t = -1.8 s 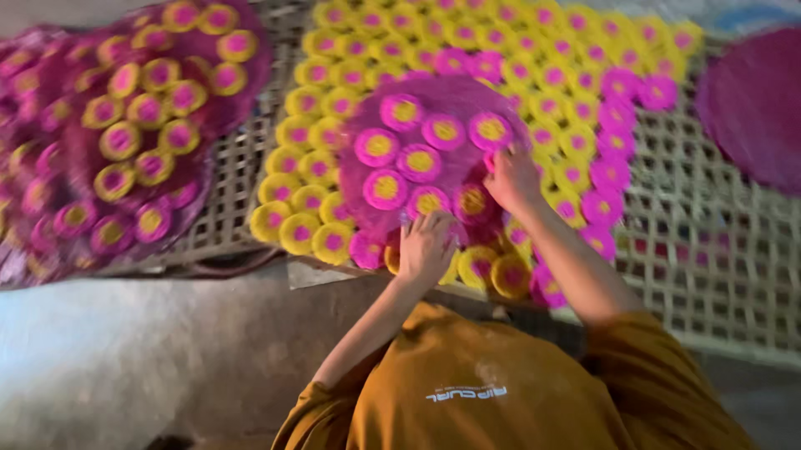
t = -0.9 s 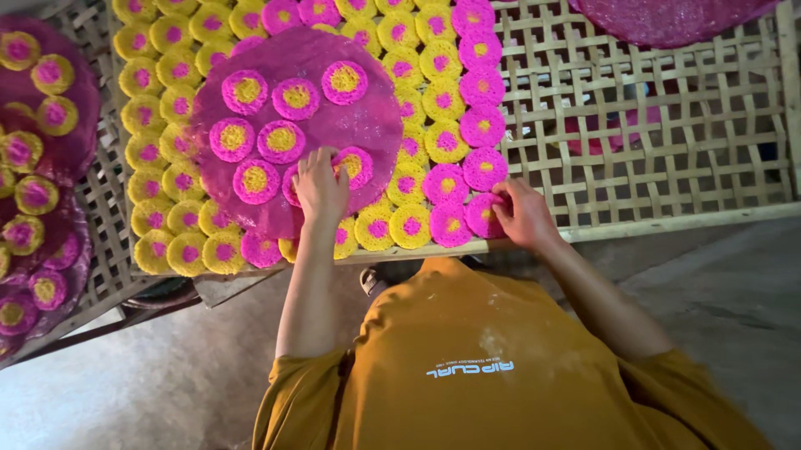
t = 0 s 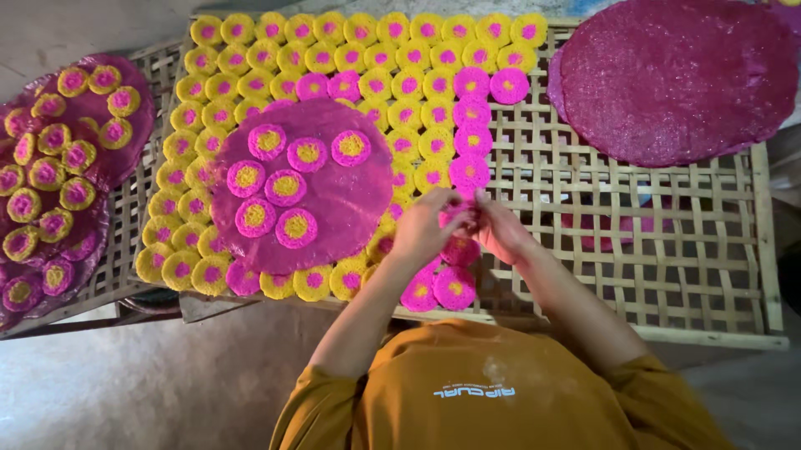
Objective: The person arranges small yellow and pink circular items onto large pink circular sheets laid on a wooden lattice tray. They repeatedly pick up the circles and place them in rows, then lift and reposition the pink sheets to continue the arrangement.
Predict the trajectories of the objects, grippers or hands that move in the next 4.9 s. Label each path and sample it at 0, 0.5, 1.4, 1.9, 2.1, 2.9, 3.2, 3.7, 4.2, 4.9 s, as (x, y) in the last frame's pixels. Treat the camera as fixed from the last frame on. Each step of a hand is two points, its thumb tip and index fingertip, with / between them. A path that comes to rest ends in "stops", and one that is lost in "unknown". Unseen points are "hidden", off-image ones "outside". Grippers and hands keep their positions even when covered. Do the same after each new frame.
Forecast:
pink disc with yellow center: (461, 220) (517, 118) (521, 105) stops
pink disc with yellow center: (350, 148) (364, 150) (524, 149) (520, 139) stops
pink disc with yellow center: (307, 154) (307, 154) (307, 154) (299, 150) (313, 152) (516, 171) stops
pink disc with yellow center: (285, 188) (285, 188) (285, 188) (285, 188) (285, 188) (285, 188) (285, 188) (285, 188) (476, 194) (511, 205)
left hand: (460, 213)/(451, 198) (365, 149)/(351, 129) (512, 147)/(510, 133) (339, 133)/(327, 113) (305, 148)/(298, 134) (499, 172)/(499, 158) (372, 154)/(360, 139) (283, 182)/(274, 161) (475, 204)/(467, 180) (445, 202)/(439, 181)
right hand: (474, 197)/(458, 199) (519, 124)/(527, 107) (531, 147)/(533, 132) (531, 139)/(547, 121) (493, 160)/(503, 142) (521, 180)/(531, 160) (534, 171)/(549, 150) (458, 191)/(458, 178) (488, 205)/(478, 197) (514, 124)/(505, 105)

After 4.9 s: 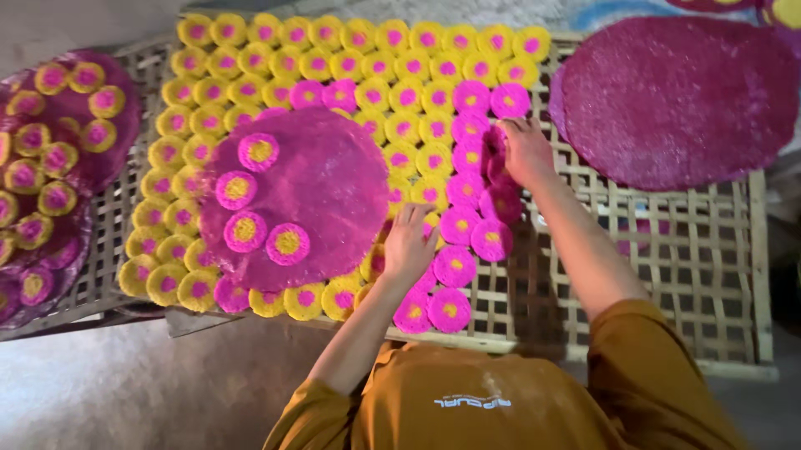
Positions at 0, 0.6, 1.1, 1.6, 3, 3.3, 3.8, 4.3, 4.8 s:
round translucent pink sheet: (293, 198) (293, 198) (293, 198) (293, 198) (293, 198) (293, 198) (310, 188) (486, 211) (525, 226)
pink disc with yellow center: (258, 151) (258, 151) (256, 163) (508, 240) (518, 265) (518, 265) (518, 265) hidden hidden
pink disc with yellow center: (288, 244) (288, 244) (288, 244) (288, 244) (481, 286) (507, 306) (494, 317) stops
pink disc with yellow center: (235, 189) (235, 189) (235, 189) (235, 189) (235, 189) (235, 189) (235, 189) (435, 212) (482, 201)
pink disc with yellow center: (245, 230) (245, 230) (245, 230) (245, 230) (245, 230) (245, 230) (245, 230) (447, 256) (491, 250)
left hand: (436, 228)/(431, 207) (287, 237)/(272, 225) (254, 170)/(236, 166) (497, 245)/(486, 221) (464, 307)/(455, 287) (430, 257)/(409, 225) (383, 231)/(380, 213) (550, 281)/(561, 255) (489, 252)/(474, 238)
right hand: (508, 145)/(499, 126) (499, 128)/(492, 114) (425, 234)/(421, 224) (516, 228)/(508, 215) (495, 280)/(477, 270) (510, 310)/(513, 287) (559, 265)/(564, 247) (624, 184)/(625, 171) (499, 207)/(488, 200)

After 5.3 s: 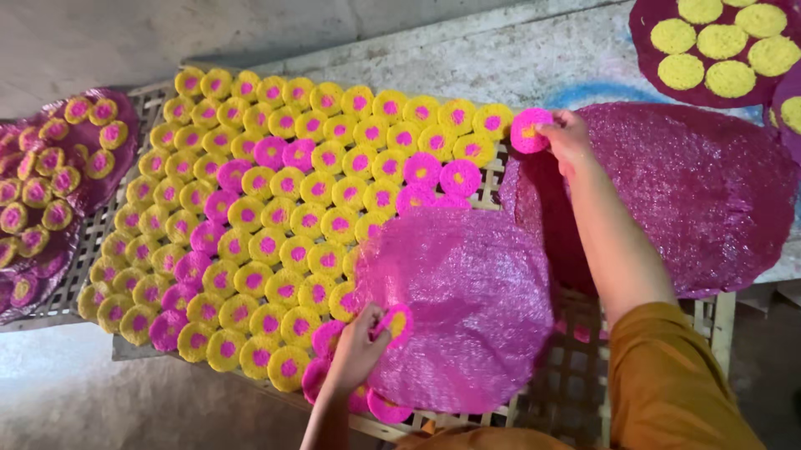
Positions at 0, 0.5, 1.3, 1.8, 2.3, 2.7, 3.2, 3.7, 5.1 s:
stack of round magenta sheets: (657, 198) (657, 198) (624, 189) (603, 200) (592, 233) (467, 278) (435, 294) (458, 321) (201, 315)
pink disc with yellow center: (396, 325) (430, 308) (382, 314) (342, 349) (263, 354) (231, 349) (385, 335) (568, 153) hidden
left hand: (387, 332)/(386, 326) (414, 314)/(412, 309) (379, 307)/(376, 303) (358, 331)/(356, 327) (290, 333)/(289, 328) (261, 329)/(261, 326) (385, 349)/(383, 306) (370, 291)/(343, 257) (39, 412)/(51, 372)
right hand: (535, 124)/(539, 115) (578, 158)/(611, 131) (679, 237)/(731, 246) (682, 223)/(740, 216) (689, 195)/(716, 172) (567, 284)/(579, 274) (444, 317)/(435, 304) (567, 151)/(575, 142) (271, 340)/(265, 335)

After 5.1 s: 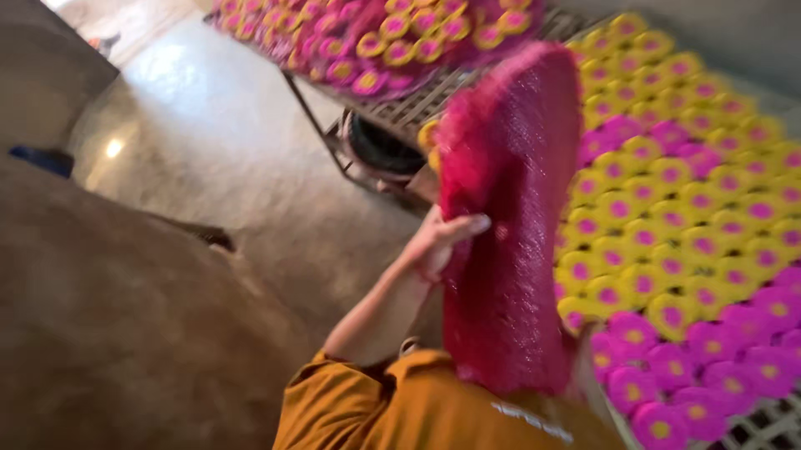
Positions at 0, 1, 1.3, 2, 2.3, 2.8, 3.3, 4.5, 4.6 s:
stack of round magenta sheets: (511, 219) (355, 257) (384, 268) (543, 417) outside outside outside hidden hidden
left hand: (481, 218)/(486, 189) (310, 233)/(315, 231) (341, 241)/(345, 244) (351, 264)/(354, 259) (459, 316)/(472, 308) outside outside (544, 423)/(540, 384) (500, 381)/(488, 345)
right hand: (579, 294)/(543, 278) (403, 259)/(406, 267) (421, 280)/(423, 284) outside outside outside outside unknown

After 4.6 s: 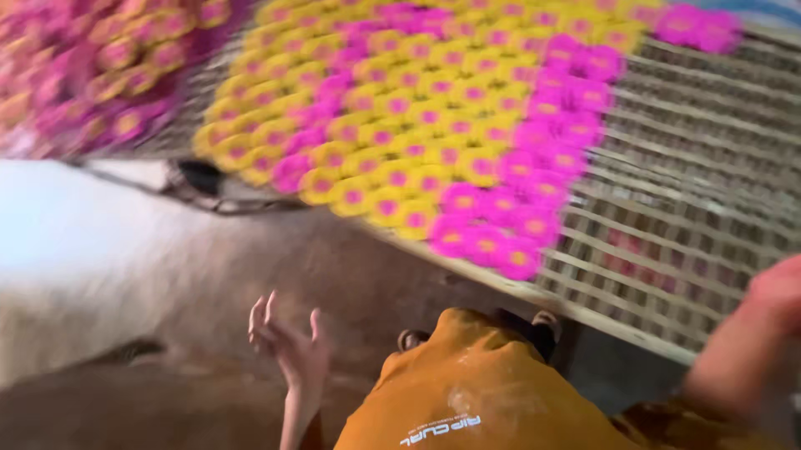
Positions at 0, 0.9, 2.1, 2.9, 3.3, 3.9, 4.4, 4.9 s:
dark red sheet with yellow discs: (131, 44) (198, 61) (193, 155) (192, 143) (174, 147) (141, 145) (150, 131) (157, 149)
yellow disc with pink center: (6, 96) (6, 96) (22, 169) (33, 165) (27, 173) (5, 168) (30, 157) (56, 219)
yellow disc with pink center: hidden (116, 11) (119, 88) (104, 79) (92, 75) (82, 74) (120, 79) (98, 93)
left hand: (316, 314)/(272, 296) (109, 273)/(91, 256) (43, 118)/(30, 94) (33, 105)/(38, 93) (25, 119)/(3, 95) outside (7, 98)/(2, 80) outside/(3, 112)
right hand: outside (190, 33)/(198, 10) (188, 157)/(200, 142) (153, 142)/(169, 137) (141, 153)/(156, 128) (66, 123)/(77, 120) (85, 122)/(100, 114) (101, 126)/(114, 99)

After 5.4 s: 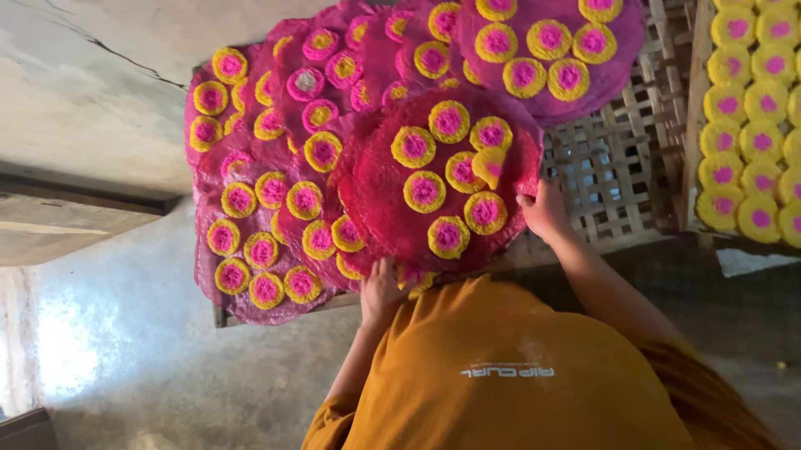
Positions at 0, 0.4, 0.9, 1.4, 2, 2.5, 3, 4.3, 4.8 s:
dark red sheet with yellow discs: (444, 179) (448, 182) (446, 187) (460, 198) outside outside outside outside outside
yellow disc with pink center: (417, 281) (394, 251) (416, 209) (432, 196) (792, 213) outside outside outside outside
yellow disc with pink center: (449, 121) (452, 119) (445, 128) (464, 129) outside outside outside outside outside
left hand: (411, 280)/(394, 266) (384, 262)/(376, 255) (361, 168)/(342, 158) (383, 143)/(375, 131) (761, 116)/(753, 108) outside outside outside outside
right hand: (518, 198)/(530, 187) (520, 193)/(524, 181) (509, 195)/(506, 189) (528, 179)/(518, 170) outside outside outside outside outside

